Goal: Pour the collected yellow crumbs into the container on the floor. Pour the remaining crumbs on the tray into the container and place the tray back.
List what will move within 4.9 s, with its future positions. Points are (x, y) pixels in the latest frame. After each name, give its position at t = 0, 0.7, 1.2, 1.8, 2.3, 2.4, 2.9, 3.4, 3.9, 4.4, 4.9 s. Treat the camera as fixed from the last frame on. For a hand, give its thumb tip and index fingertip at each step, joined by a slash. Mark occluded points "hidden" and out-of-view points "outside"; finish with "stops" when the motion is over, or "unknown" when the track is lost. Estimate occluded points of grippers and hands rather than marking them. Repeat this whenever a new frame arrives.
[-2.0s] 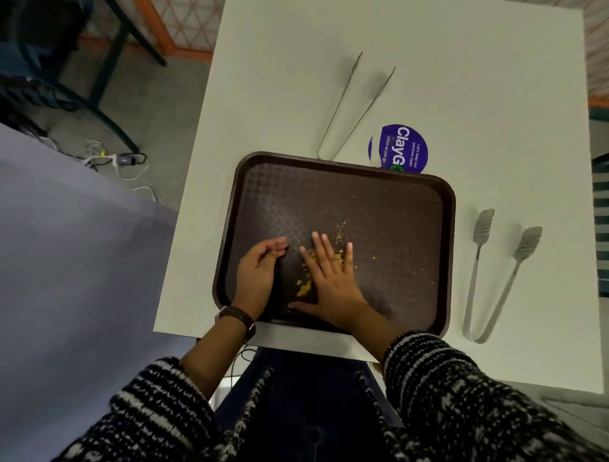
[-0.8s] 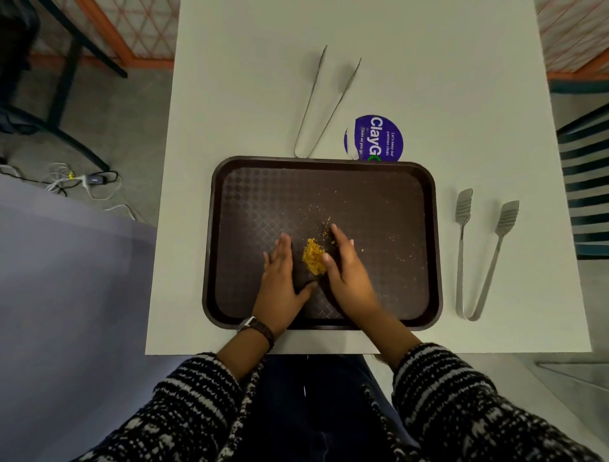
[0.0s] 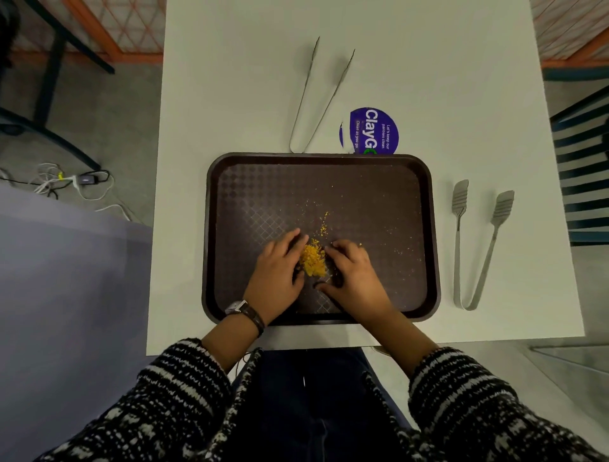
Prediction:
brown plastic tray: (321, 237) (321, 237) (321, 237) (321, 237) (321, 237) (321, 237) (321, 237) (321, 237) (321, 237) (324, 227) (323, 266)
pile of yellow crumbs: (314, 259) (314, 256) (329, 250) (423, 344) (388, 321) (384, 319) stops
left hand: (302, 268)/(306, 231) (304, 254)/(305, 261) (314, 262)/(314, 255) (443, 374)/(448, 372) (399, 329)/(400, 329) (396, 327)/(394, 327) (413, 329)/(408, 326) (436, 349)/(433, 347) (408, 461)/(388, 420) (224, 312)/(209, 292) (244, 392)/(232, 378)
right hand: (318, 284)/(325, 245) (317, 263)/(313, 258) (332, 271)/(333, 265) (461, 399)/(456, 386) (412, 341)/(409, 335) (408, 339)/(406, 331) (418, 324)/(400, 321) (457, 354)/(430, 339) outside/(484, 461) (346, 337)/(337, 334) (316, 377)/(309, 378)

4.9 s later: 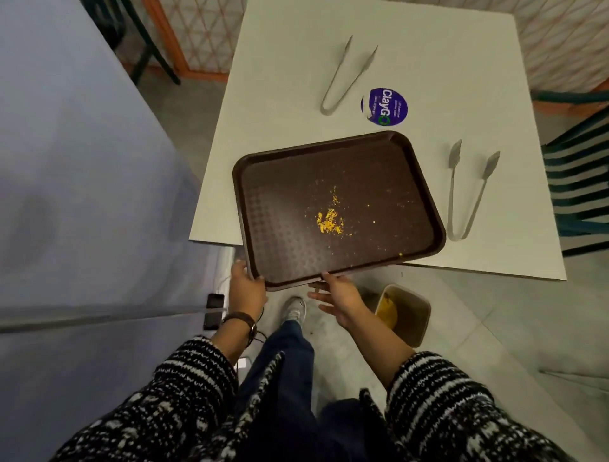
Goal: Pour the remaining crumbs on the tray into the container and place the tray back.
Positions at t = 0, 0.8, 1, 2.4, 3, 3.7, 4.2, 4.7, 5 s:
brown plastic tray: (337, 209) (380, 382) (375, 379) (403, 345) (410, 337) (421, 341) (417, 344) (430, 359) (429, 353)
left hand: (263, 273)/(254, 263) (290, 437)/(298, 433) (318, 408)/(315, 404) (420, 336)/(417, 322) (440, 333)/(435, 331) (450, 335)/(445, 326) (444, 334)/(434, 323) (454, 408)/(467, 416) (407, 439)/(425, 450)
right hand: (323, 273)/(317, 278) outside outside/(434, 456) (450, 394)/(445, 388) (464, 372)/(457, 369) (474, 377)/(469, 376) (474, 382)/(465, 377) (537, 365)/(523, 371) (578, 350)/(551, 379)

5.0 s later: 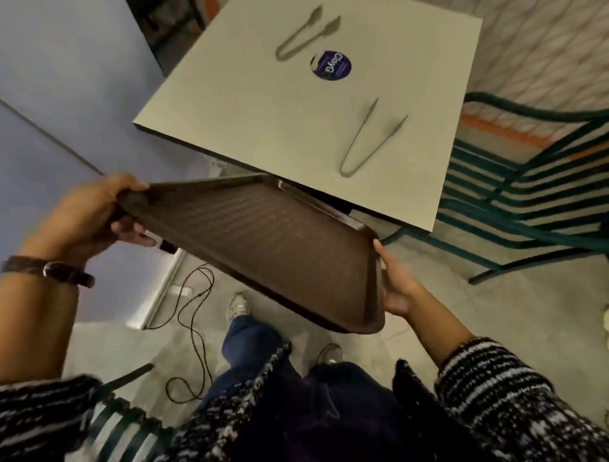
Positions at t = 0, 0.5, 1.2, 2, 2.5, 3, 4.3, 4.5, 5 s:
brown plastic tray: (276, 243) (177, 130) (242, 105) (262, 104) (272, 95) (370, 40) (387, 35) (384, 32) (384, 27)
left hand: (144, 182)/(160, 202) (39, 21)/(49, 36) (163, 114)/(173, 107) (198, 87)/(202, 89) (207, 87)/(211, 88) (295, 27)/(300, 35) (322, 36)/(321, 25) (315, 29)/(317, 21) (316, 30)/(319, 17)
right hand: (369, 242)/(347, 266) (270, 169)/(257, 167) (258, 153)/(249, 165) (288, 163)/(287, 155) (319, 130)/(329, 146) (422, 61)/(426, 66) (433, 86)/(445, 86) (426, 82)/(438, 83) (416, 72)/(433, 74)

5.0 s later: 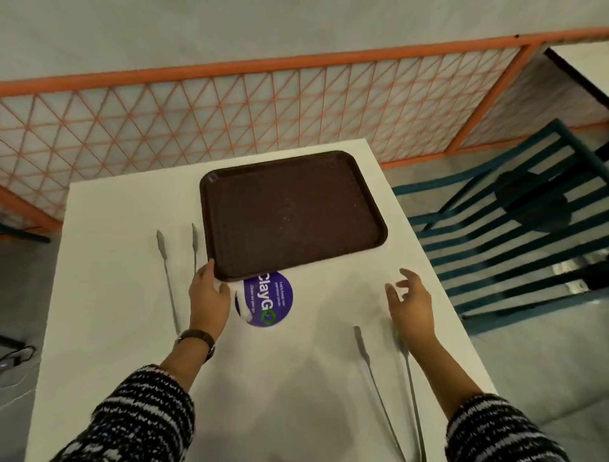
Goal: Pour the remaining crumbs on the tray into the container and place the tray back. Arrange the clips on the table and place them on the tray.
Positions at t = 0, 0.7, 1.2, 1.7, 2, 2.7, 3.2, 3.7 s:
metal tongs: (393, 391) (362, 335) (316, 201) (309, 210) (314, 211) (308, 204) (315, 202) (314, 201)
metal tongs: (182, 281) (182, 281) (182, 281) (180, 270) (210, 225) (246, 212) stops
left hand: (223, 281)/(215, 258) (207, 345)/(217, 323) (181, 315)/(173, 296) (200, 301)/(161, 286) (236, 254)/(201, 242) (267, 237)/(232, 225) stops
right hand: (387, 282)/(402, 268) (352, 367)/(381, 341) (312, 219)/(331, 195) (320, 229)/(340, 204) (347, 251)/(360, 230) (315, 233)/(322, 206) (313, 226)/(331, 205) (306, 226)/(329, 202)

